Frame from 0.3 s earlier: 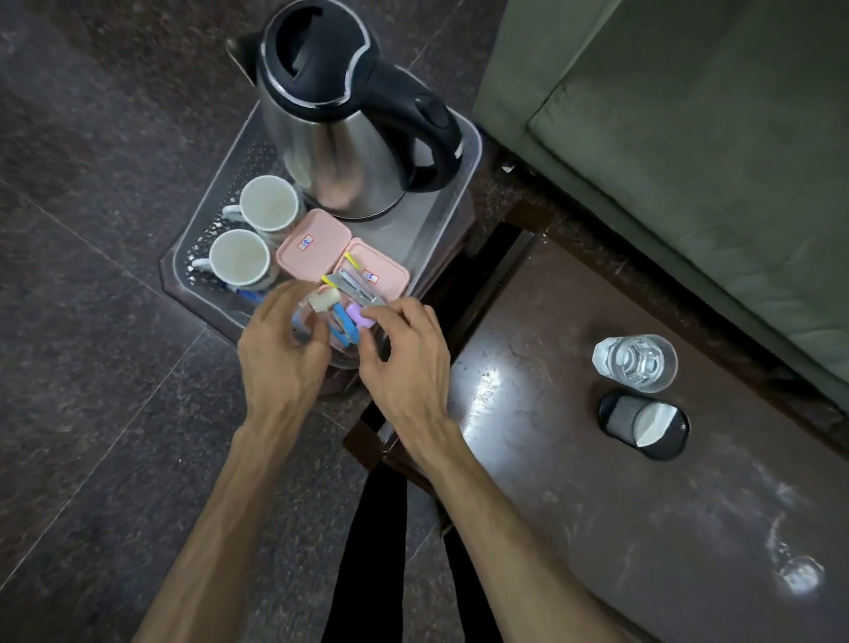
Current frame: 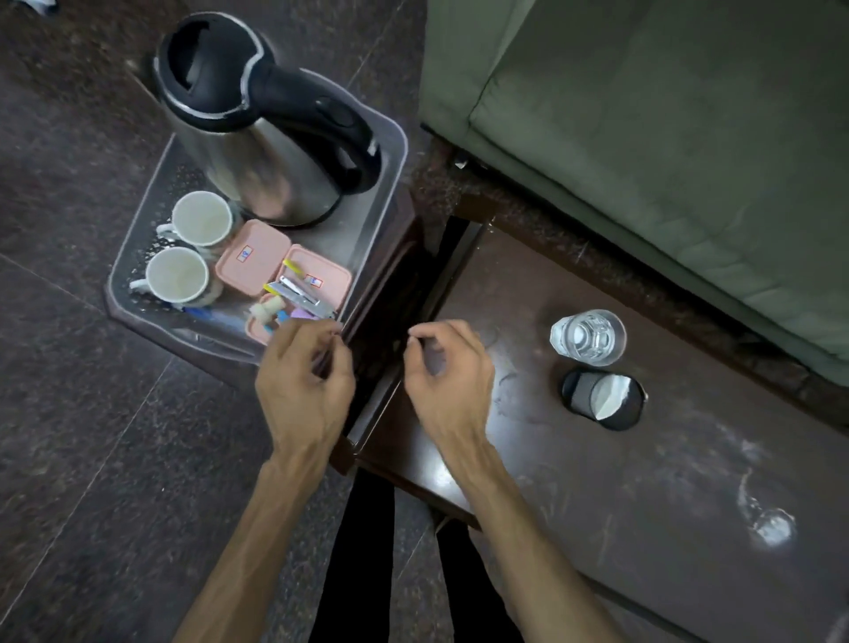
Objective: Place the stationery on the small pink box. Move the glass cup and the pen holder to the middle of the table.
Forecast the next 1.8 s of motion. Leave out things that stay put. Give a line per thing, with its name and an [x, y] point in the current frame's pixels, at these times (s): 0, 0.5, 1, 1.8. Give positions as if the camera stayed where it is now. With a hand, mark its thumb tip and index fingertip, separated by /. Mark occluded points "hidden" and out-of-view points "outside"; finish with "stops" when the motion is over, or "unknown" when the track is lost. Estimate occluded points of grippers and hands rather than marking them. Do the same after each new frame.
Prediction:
clear glass cup: [590, 337] [607, 341] [601, 345] [572, 411]
black pen holder: [604, 398] [620, 400] [635, 403] [625, 444]
left hand: [331, 345]/[335, 330] [584, 367]/[586, 303] [600, 377]/[600, 310] [566, 440]/[566, 380]
right hand: [416, 343]/[411, 334] [581, 405]/[647, 377] [610, 416]/[667, 386] [601, 462]/[652, 425]

